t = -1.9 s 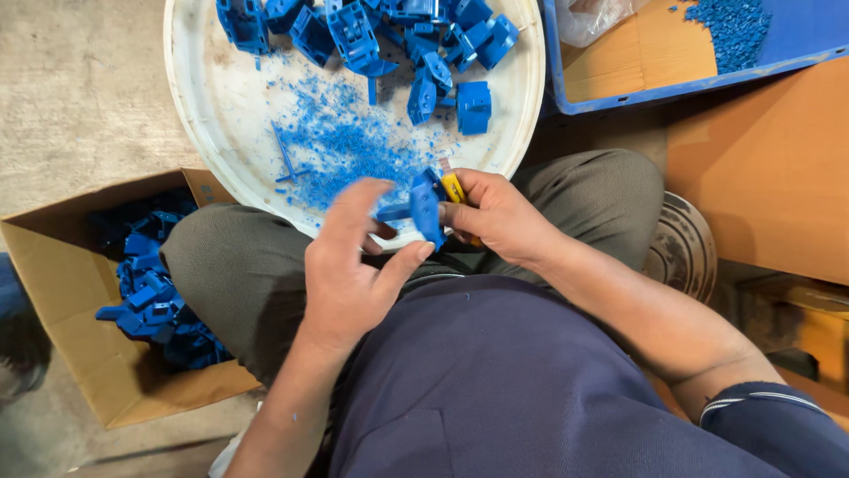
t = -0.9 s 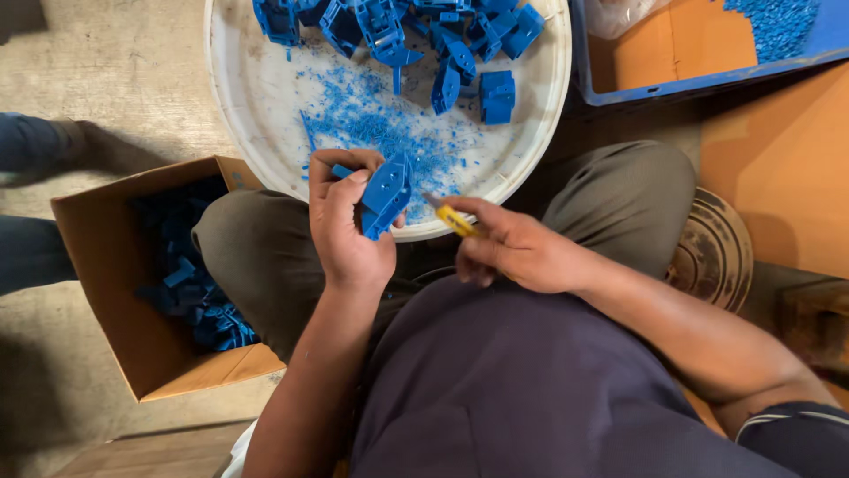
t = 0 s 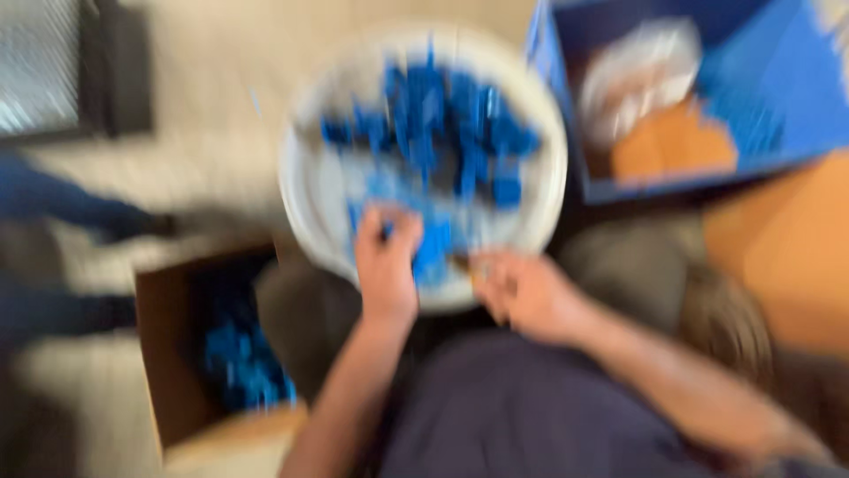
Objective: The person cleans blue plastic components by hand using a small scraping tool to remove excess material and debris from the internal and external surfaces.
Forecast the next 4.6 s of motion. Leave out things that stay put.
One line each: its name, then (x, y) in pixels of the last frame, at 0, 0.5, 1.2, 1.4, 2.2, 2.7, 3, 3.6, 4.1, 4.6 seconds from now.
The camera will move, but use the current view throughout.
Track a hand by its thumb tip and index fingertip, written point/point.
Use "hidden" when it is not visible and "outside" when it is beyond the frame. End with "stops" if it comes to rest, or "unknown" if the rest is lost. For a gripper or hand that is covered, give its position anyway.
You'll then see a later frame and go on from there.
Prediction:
blue plastic housing: (430, 244) (416, 215) (413, 214) (416, 214) (412, 211) (412, 209) (410, 208) (414, 216) (409, 217) (411, 206)
yellow utility knife: (471, 268) (451, 240) (456, 233) (454, 243) (437, 226) (442, 215) (440, 214) (438, 230) (456, 245) (457, 213)
left hand: (415, 225)/(409, 225) (401, 190)/(392, 191) (397, 189)/(389, 191) (398, 189)/(391, 190) (395, 188)/(388, 193) (394, 186)/(387, 191) (391, 186)/(386, 190) (397, 194)/(390, 193) (395, 195)/(388, 192) (392, 186)/(393, 178)
right hand: (472, 292)/(464, 278) (465, 253)/(454, 237) (464, 252)/(448, 222) (460, 259)/(445, 229) (462, 256)/(447, 226) (461, 242)/(448, 216) (463, 244)/(449, 215) (460, 259)/(444, 229) (456, 262)/(444, 230) (473, 230)/(459, 207)

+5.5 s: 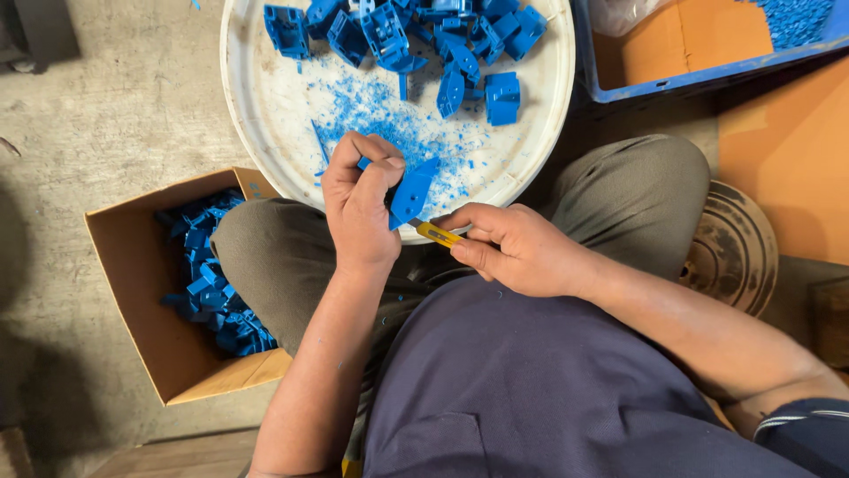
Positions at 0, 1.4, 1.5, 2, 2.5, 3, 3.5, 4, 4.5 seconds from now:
blue plastic housing: (410, 193) (410, 190) (410, 190) (411, 191) (412, 192) (380, 207) (414, 228) (424, 229) (436, 215)
yellow utility knife: (440, 236) (446, 228) (446, 215) (471, 194) (444, 166) (481, 198) (450, 237) (450, 236) (460, 226)
left hand: (395, 165)/(384, 173) (390, 164)/(383, 172) (389, 165)/(382, 174) (420, 139)/(409, 142) (382, 191)/(389, 167) (412, 249)/(396, 182) (436, 262)/(427, 206) (449, 263)/(434, 209) (477, 251)/(453, 197)
right hand: (457, 247)/(439, 229) (457, 246)/(445, 216) (458, 243)/(449, 214) (470, 210)/(466, 187) (438, 194)/(450, 195) (466, 215)/(452, 188) (459, 248)/(458, 227) (462, 250)/(464, 229) (473, 235)/(461, 213)

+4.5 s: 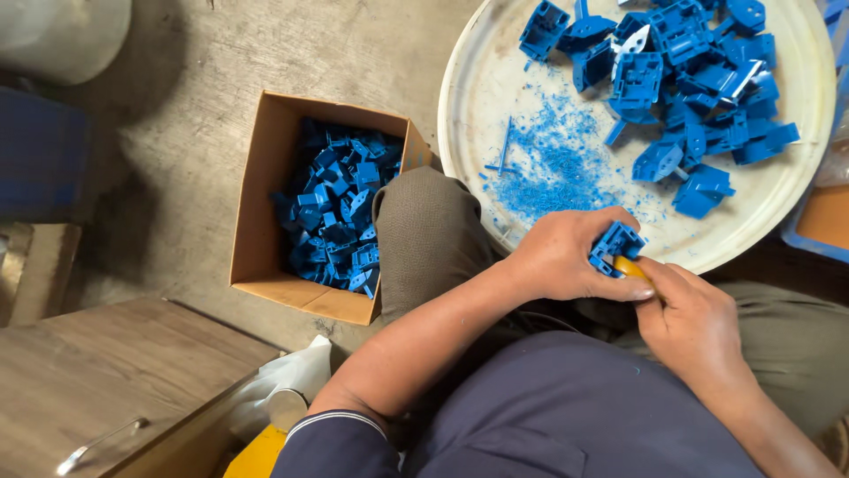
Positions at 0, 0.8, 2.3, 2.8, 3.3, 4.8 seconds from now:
blue plastic housing: (616, 248) (595, 252) (590, 248) stops
yellow utility knife: (630, 270) (614, 258) stops
left hand: (650, 301)/(638, 241) (639, 283)/(610, 228) (627, 291)/(610, 230) (629, 291)/(612, 233) (627, 292)/(611, 230) (623, 287)/(611, 233)
right hand: (639, 284)/(639, 259) (624, 278)/(624, 255) stops

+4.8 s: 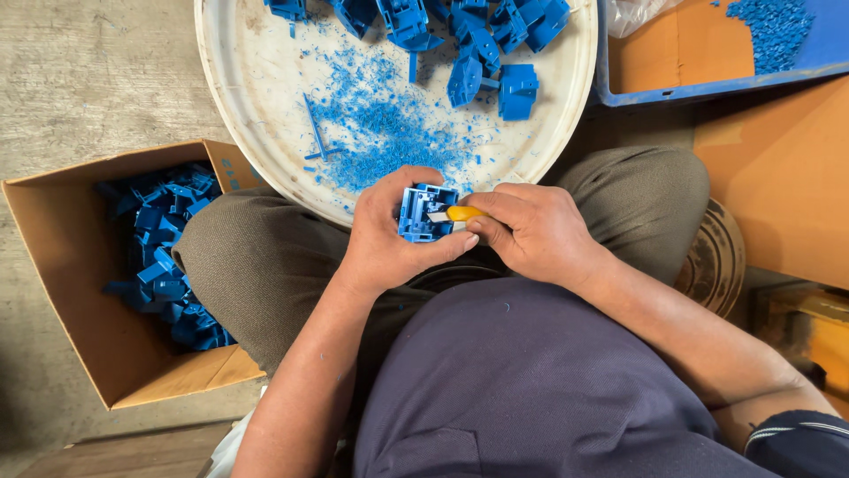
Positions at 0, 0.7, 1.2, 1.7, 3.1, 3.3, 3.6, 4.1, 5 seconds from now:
yellow utility knife: (462, 212) (460, 201) (468, 205) (464, 207) (463, 194) stops
left hand: (473, 238)/(442, 189) (471, 219)/(437, 180) (451, 219)/(442, 181) (451, 222)/(449, 181) (476, 219)/(437, 175) stops
right hand: (469, 225)/(466, 204) (472, 212)/(466, 197) (477, 211)/(478, 204) (472, 211)/(477, 210) (475, 208)/(465, 173) (476, 201)/(465, 183) (474, 198)/(469, 201) (468, 202)/(471, 204) (474, 205)/(470, 192)

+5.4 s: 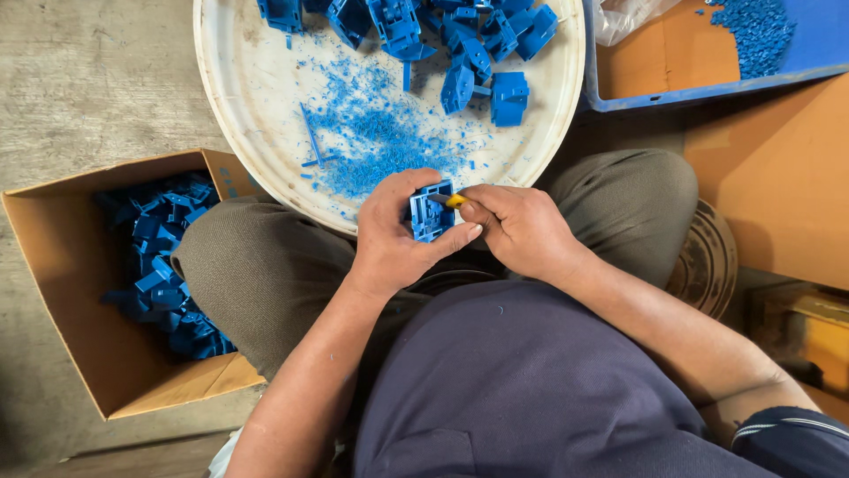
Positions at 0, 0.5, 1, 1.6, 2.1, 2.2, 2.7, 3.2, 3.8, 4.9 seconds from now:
blue plastic housing: (431, 211) (425, 209) (426, 210) (427, 210) (426, 210) (426, 210) (428, 219) (425, 215) (389, 206) (458, 160)
yellow utility knife: (455, 200) (461, 204) (459, 207) (458, 204) (458, 204) (457, 205) (452, 220) (456, 222) (422, 171) (500, 144)
left hand: (472, 229)/(435, 181) (466, 234)/(435, 183) (467, 233)/(438, 186) (468, 230)/(436, 182) (467, 230)/(436, 185) (466, 229)/(437, 185) (452, 242)/(444, 197) (451, 248)/(442, 197) (425, 237)/(416, 177) (474, 209)/(462, 138)
right hand: (465, 209)/(461, 198) (470, 212)/(463, 193) (467, 218)/(461, 191) (468, 218)/(462, 192) (467, 216)/(461, 193) (466, 215)/(461, 196) (461, 227)/(462, 218) (462, 232)/(460, 216) (419, 214)/(419, 162) (463, 168)/(472, 134)

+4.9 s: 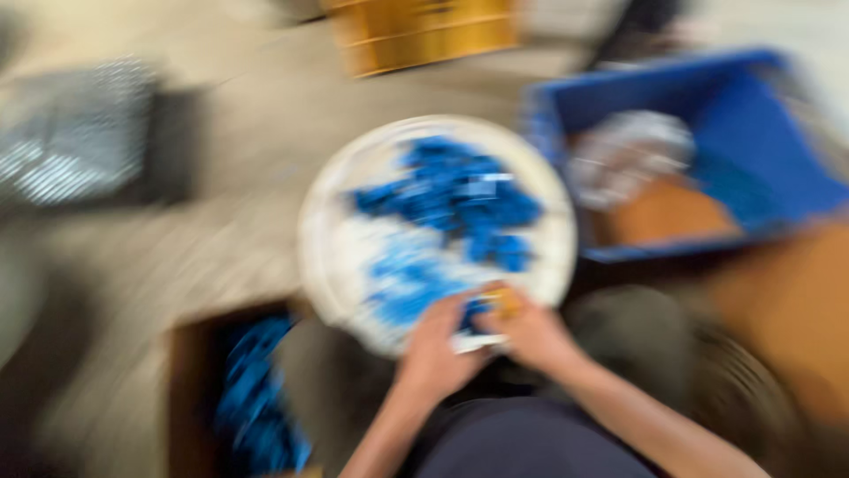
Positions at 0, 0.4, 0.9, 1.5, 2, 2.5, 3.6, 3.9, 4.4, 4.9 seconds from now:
blue plastic housing: (474, 315) (471, 294) (450, 315) (444, 338) (451, 353) (451, 354) (437, 338) (437, 344) (437, 345) (428, 342)
yellow utility knife: (504, 301) (521, 288) (484, 306) (476, 316) (475, 341) (475, 347) (481, 344) (481, 347) (482, 349) (477, 374)
left hand: (488, 348)/(471, 298) (457, 293)/(459, 270) (450, 300)/(451, 291) (420, 313)/(441, 310) (431, 321)/(449, 329) (442, 323)/(454, 331) (446, 332)/(434, 316) (446, 337)/(428, 318) (446, 336)/(429, 319) (438, 333)/(419, 318)
right hand: (479, 321)/(484, 297) (501, 311)/(495, 286) (466, 330)/(468, 320) (487, 323)/(475, 309) (463, 353)/(468, 340) (452, 363)/(478, 349) (458, 374)/(486, 356) (456, 371)/(489, 356) (459, 368)/(490, 357) (458, 387)/(485, 382)

